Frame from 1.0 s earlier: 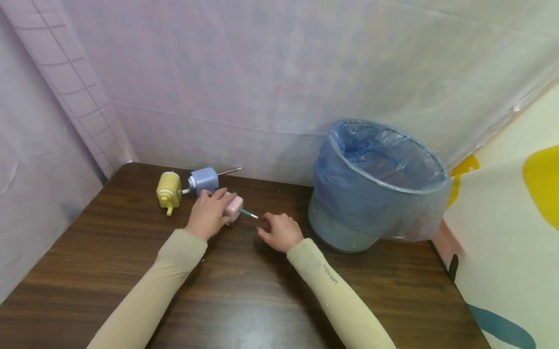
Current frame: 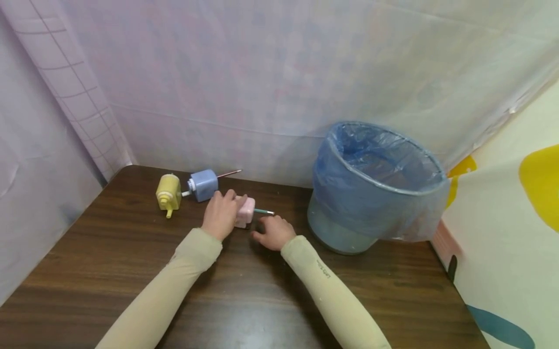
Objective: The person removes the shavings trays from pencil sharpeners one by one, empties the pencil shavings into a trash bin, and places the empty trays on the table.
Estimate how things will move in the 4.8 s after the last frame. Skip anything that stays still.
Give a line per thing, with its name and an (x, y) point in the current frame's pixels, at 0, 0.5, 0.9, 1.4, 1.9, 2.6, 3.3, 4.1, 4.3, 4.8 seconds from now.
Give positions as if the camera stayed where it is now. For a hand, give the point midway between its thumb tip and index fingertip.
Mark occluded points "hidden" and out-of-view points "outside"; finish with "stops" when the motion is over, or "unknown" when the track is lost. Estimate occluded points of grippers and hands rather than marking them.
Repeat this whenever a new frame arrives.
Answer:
pink pencil sharpener with green pencil: (244, 210) (249, 203) (251, 197) stops
left hand: (242, 205) (247, 199) (248, 194) stops
right hand: (254, 229) (259, 220) (254, 210) stops

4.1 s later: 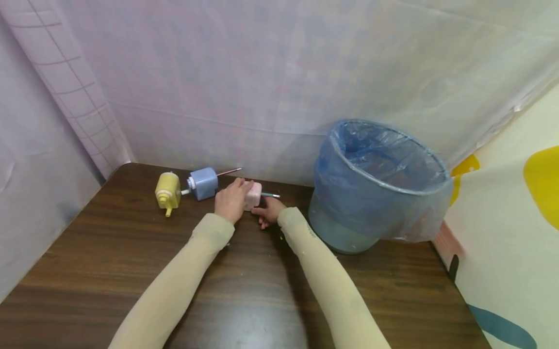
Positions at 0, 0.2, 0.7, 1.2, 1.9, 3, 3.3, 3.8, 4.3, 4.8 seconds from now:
clear plastic shavings tray: hidden hidden hidden hidden hidden hidden hidden (260, 205) (264, 208) (267, 215)
right hand: (252, 205) (252, 203) (252, 206) (252, 208) (251, 206) (254, 206) (253, 206) (255, 208) (267, 208) (271, 214)

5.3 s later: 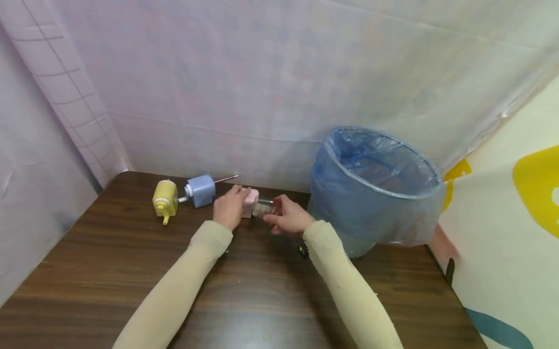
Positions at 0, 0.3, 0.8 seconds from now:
clear plastic shavings tray: (264, 208) (265, 191) (314, 152)
right hand: (266, 210) (269, 194) (321, 155)

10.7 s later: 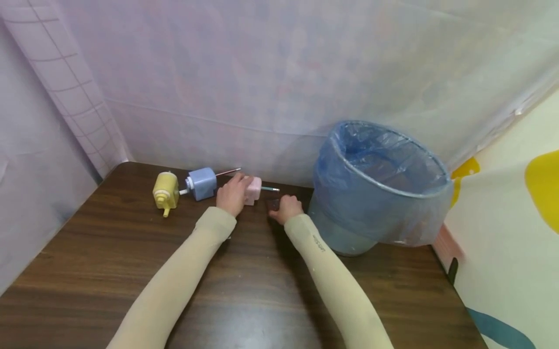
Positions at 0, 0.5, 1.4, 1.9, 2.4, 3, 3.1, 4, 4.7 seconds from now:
blue pencil sharpener with red pencil: (203, 182) (203, 182) (203, 182) (203, 182) (203, 182) (209, 182) (210, 183) (215, 179) (233, 193)
left hand: (248, 186) (248, 184) (247, 182) (244, 181) (228, 178) (206, 176) (207, 178) (214, 175) (234, 187)
right hand: (274, 209) (275, 202) (276, 200) (278, 203) (276, 203) (269, 205) (268, 205) (266, 208) (262, 214)

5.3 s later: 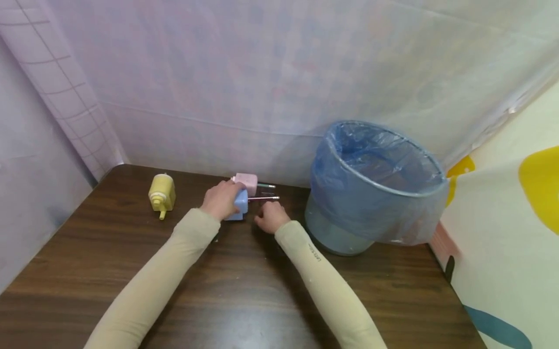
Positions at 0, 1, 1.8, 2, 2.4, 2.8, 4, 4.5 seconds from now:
right hand: (256, 219) (245, 214) stops

